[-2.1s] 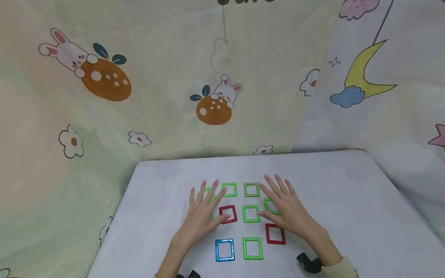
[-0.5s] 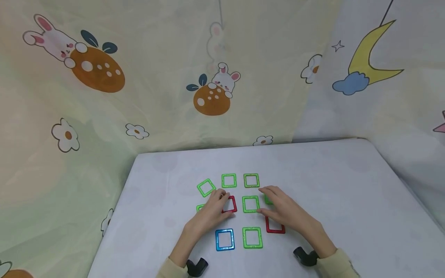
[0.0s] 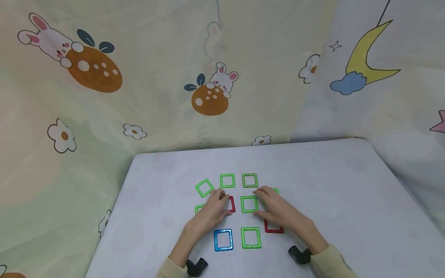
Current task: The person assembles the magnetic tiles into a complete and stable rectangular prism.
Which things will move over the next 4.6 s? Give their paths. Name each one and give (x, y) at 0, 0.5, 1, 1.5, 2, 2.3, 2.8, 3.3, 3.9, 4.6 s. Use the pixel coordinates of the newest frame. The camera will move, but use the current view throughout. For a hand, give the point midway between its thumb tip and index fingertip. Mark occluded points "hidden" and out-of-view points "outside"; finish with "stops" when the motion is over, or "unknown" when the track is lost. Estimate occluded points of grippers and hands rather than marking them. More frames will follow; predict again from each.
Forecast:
left hand: (233, 206) (233, 205) (235, 206) (238, 205) (238, 205) (238, 205) (235, 204) (225, 207) (215, 212) (212, 212)
right hand: (254, 205) (251, 205) (250, 204) (249, 205) (248, 205) stops

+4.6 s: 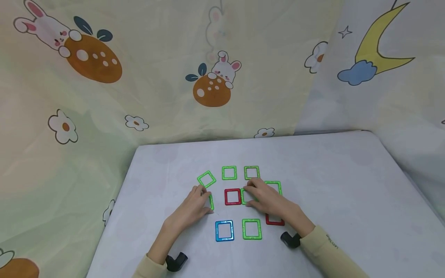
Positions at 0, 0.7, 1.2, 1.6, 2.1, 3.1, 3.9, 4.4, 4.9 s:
green square magnetic tile: (205, 203) (209, 201) (214, 199) (217, 197) (220, 195) (224, 193) stops
left hand: (214, 205) (216, 202) (221, 200) (222, 197) (224, 195) (226, 194) stops

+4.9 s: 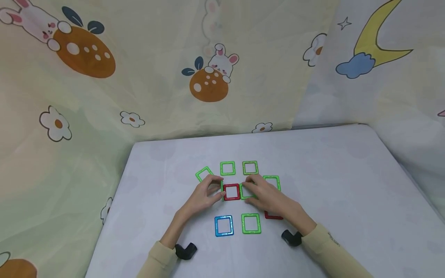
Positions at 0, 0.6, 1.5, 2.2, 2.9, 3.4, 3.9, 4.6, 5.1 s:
green square magnetic tile: (251, 223) (251, 223) (251, 223) (250, 224) (251, 226) (250, 227) (248, 228) (242, 210) (236, 203)
right hand: (245, 195) (246, 209) (251, 226) (249, 227) (252, 226) (251, 222) (251, 223) (245, 208) (238, 202)

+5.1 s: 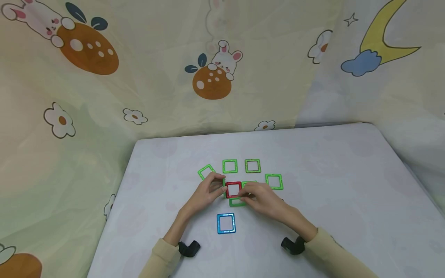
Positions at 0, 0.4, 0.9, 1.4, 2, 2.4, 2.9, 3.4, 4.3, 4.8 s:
right hand: (240, 201) (236, 198) (235, 197) (235, 197) (246, 197) (255, 200) (265, 202) (274, 207) (276, 210) (278, 207)

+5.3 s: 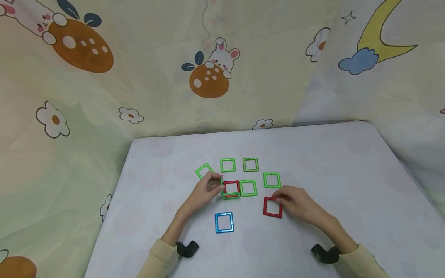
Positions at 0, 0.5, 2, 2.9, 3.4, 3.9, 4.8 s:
red square magnetic tile: (273, 207) (272, 208) (255, 199) (249, 195) stops
right hand: (278, 202) (277, 203) (260, 199) (252, 194) (253, 195) (253, 195) (269, 186)

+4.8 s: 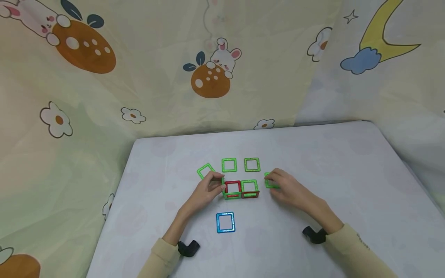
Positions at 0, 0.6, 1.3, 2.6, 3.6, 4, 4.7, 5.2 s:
green square magnetic tile: (273, 180) (273, 180) (273, 180) (271, 183) (265, 184) (262, 186) (259, 185) (259, 185)
right hand: (270, 186) (272, 183) (273, 182) (268, 185) (267, 186) (264, 186) (261, 187) (260, 186)

